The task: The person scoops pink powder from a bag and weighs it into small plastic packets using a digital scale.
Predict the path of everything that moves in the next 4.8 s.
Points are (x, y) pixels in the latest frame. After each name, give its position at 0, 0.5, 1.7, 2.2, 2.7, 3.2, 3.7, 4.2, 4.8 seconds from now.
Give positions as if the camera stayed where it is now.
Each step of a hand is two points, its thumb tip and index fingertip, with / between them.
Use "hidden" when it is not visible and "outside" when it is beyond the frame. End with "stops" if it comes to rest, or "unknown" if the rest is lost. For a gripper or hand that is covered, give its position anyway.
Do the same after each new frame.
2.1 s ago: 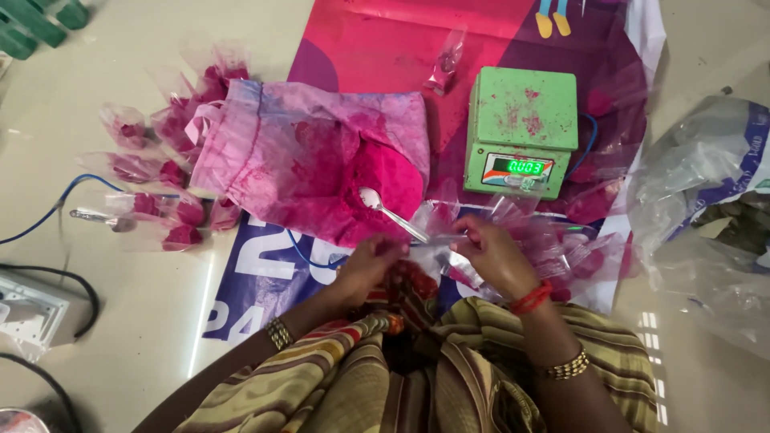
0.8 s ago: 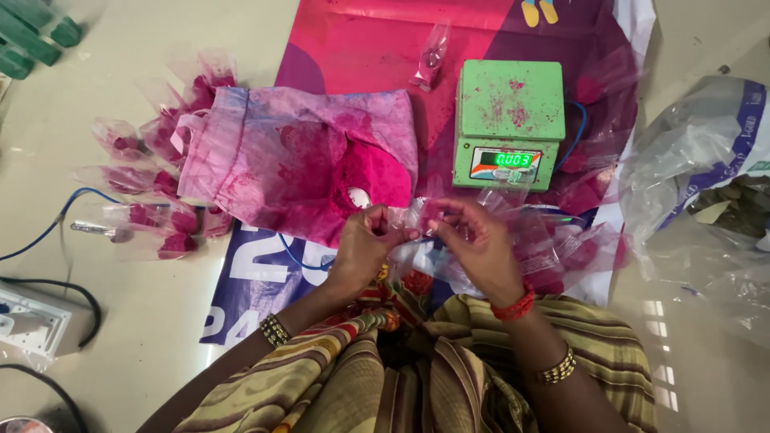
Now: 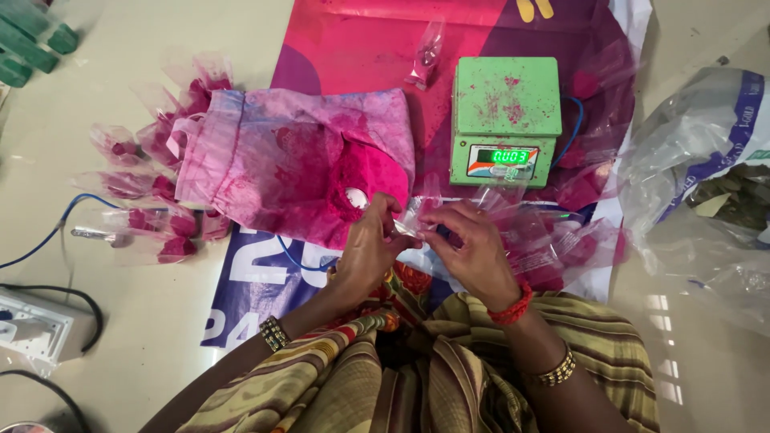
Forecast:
metal spoon: (365, 204) (365, 204) (365, 204) (365, 204) (365, 204) (365, 204) (369, 231) (367, 225) (372, 179)
small clear plastic packet: (411, 226) (419, 227) (411, 251) (408, 258) (396, 289) (379, 276) (332, 243) (301, 235) (300, 241)
left hand: (422, 240)/(398, 210) (406, 236)/(405, 219) (391, 251)/(395, 211) (383, 275)/(399, 230) (390, 322)/(404, 260) (388, 293)/(382, 239) (335, 250)/(334, 227) (320, 254)/(274, 223) (319, 261)/(271, 227)
right hand: (423, 236)/(425, 216) (430, 225)/(440, 208) (409, 277)/(391, 258) (402, 290)/(398, 284) (388, 312)/(379, 304) (377, 299)/(368, 270) (401, 241)/(396, 229) (394, 240)/(394, 233) (394, 183)/(383, 173)

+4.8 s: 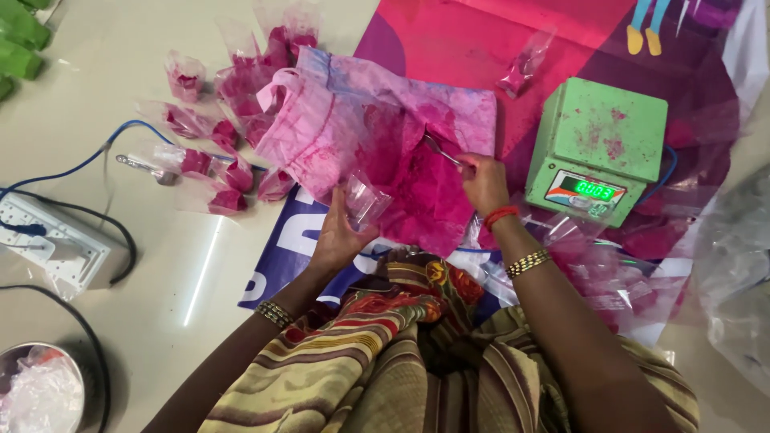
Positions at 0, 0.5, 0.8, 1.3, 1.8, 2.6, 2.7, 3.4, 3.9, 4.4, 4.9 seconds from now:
metal spoon: (448, 156) (451, 187) (443, 194) (466, 172) (485, 158) (460, 163) (447, 163) (441, 187) (457, 166) (434, 150) (448, 189)
small clear plastic packet: (365, 202) (369, 197) (370, 197) (395, 185) (412, 172) (421, 167) (419, 166) (372, 205) stops
left hand: (380, 226)/(337, 182) (383, 220)/(353, 176) (383, 219)/(360, 174) (402, 211)/(378, 165) (417, 201)/(395, 150) (432, 194)/(407, 142) (428, 191)/(402, 144) (385, 226)/(359, 188) (385, 227)/(360, 184) (385, 228)/(359, 183) (391, 226)/(368, 181)
right hand: (465, 165)/(456, 153) (465, 195)/(457, 185) (455, 201)/(449, 194) (485, 179)/(477, 174) (514, 164)/(501, 155) (478, 171)/(467, 164) (467, 177)/(449, 164) (467, 199)/(454, 183) (477, 177)/(469, 164) (449, 151)/(439, 143) (465, 191)/(456, 184)

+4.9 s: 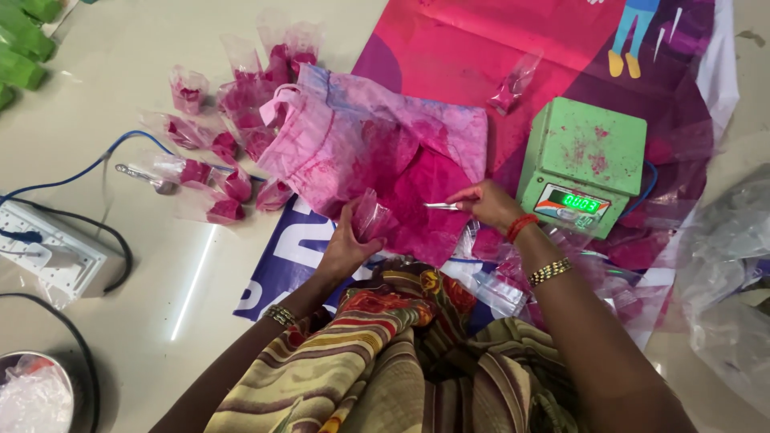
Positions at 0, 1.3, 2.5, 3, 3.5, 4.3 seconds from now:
metal spoon: (440, 206) (474, 173) hidden (442, 196) stops
small clear plastic packet: (372, 218) (417, 183) (421, 170) (416, 162) (429, 172) (428, 169)
left hand: (385, 241)/(364, 197) (418, 207)/(394, 151) (435, 196)/(406, 141) (403, 171)/(394, 156) (406, 172)/(412, 169) (407, 162)/(408, 163)
right hand: (457, 207)/(448, 200) (506, 170)/(492, 166) (425, 184)/(434, 161) (439, 151)/(436, 147) (460, 174)/(454, 165) (440, 145)/(441, 140)

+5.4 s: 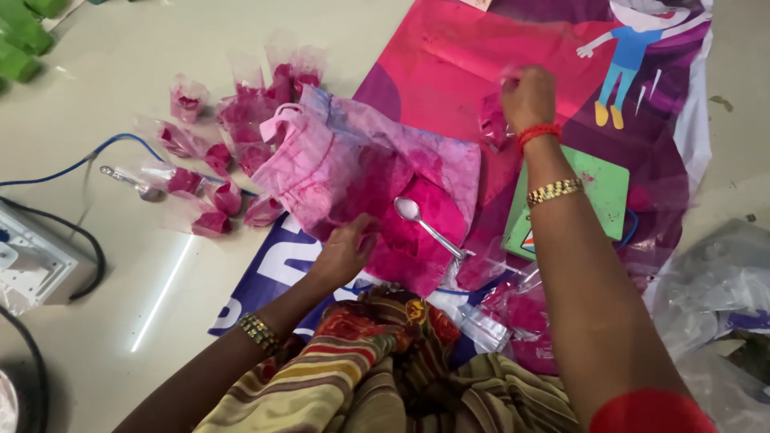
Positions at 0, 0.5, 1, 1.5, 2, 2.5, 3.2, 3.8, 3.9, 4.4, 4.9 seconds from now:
left hand: (374, 237)/(375, 223) (400, 237)/(403, 216) (406, 365)/(420, 358) (418, 353)/(425, 344) (455, 265)/(459, 266) (460, 269)/(455, 254) (470, 280)/(448, 277) (467, 284)/(451, 280) (464, 277)/(449, 277) (466, 277)/(453, 276) (460, 275)/(450, 277)
right hand: (507, 76)/(505, 73) (460, 278)/(452, 264) (446, 333)/(442, 328) (465, 318)/(463, 312) (474, 283)/(472, 276) (467, 285)/(480, 249) (494, 283)/(500, 258) (487, 283)/(493, 264) (487, 282)/(489, 266) (482, 289)/(487, 267) (475, 292)/(481, 275)

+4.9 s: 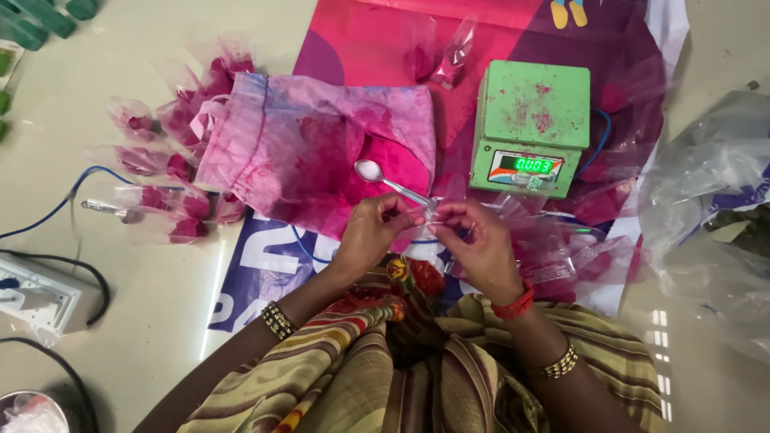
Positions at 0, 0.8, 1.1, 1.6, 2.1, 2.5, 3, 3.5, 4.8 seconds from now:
metal spoon: (395, 186) (395, 186) (395, 186) (395, 186) (395, 186) (395, 186) (397, 189) (404, 173) (407, 167)
small clear plastic packet: (427, 219) (450, 199) (449, 200) (443, 208) (423, 235) (397, 249) (287, 191) (241, 146) (222, 135)
left hand: (419, 217)/(412, 222) (378, 228)/(372, 224) (371, 271)/(370, 263) (378, 233)/(372, 190) (405, 247)/(417, 200) (406, 276)/(389, 208) (313, 207)/(282, 166) (255, 179)/(242, 152) (240, 165)/(228, 140)
right hand: (434, 230)/(437, 212) (465, 217)/(467, 177) (454, 221)/(460, 177) (443, 224)/(446, 196) (412, 277)/(393, 248) (403, 268)/(380, 248) (410, 202)/(413, 196) (429, 186)/(418, 176) (439, 178)/(424, 168)

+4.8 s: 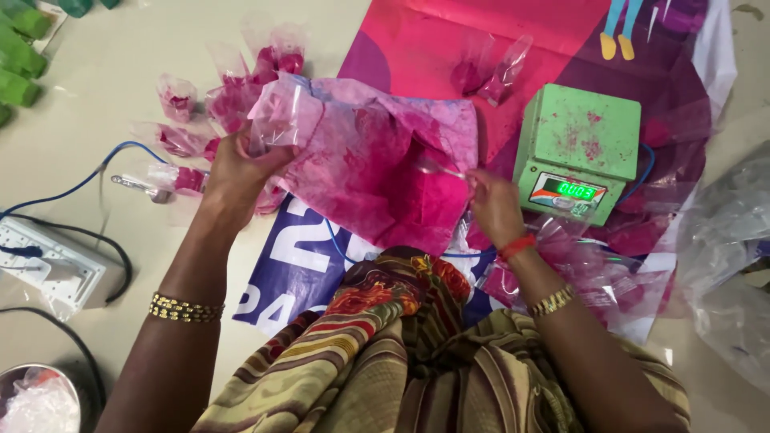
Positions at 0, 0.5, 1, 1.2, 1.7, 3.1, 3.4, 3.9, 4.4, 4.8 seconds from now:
metal spoon: (446, 171) (424, 163) (422, 177) (427, 191) (426, 205) (443, 166) (442, 150) (421, 225) (440, 214) (455, 165)
small clear plastic packet: (279, 118) (272, 118) (277, 114) (266, 112) (274, 130) (405, 173) (384, 170) (353, 202) (327, 171) (289, 145)
left hand: (293, 151)/(282, 124) (286, 155)/(281, 131) (296, 147)/(291, 125) (285, 145)/(281, 124) (291, 160)/(287, 129) (412, 197)/(392, 165) (394, 194)/(375, 166) (364, 226)/(350, 200) (334, 202)/(314, 163) (300, 174)/(278, 144)
right hand: (478, 185)/(464, 174) (450, 161)/(436, 154) (440, 175)/(430, 170) (446, 190)/(435, 185) (445, 205)/(432, 201) (477, 171)/(456, 159) (485, 175)/(466, 151) (452, 232)/(439, 228) (476, 220)/(462, 213) (470, 171)/(466, 164)

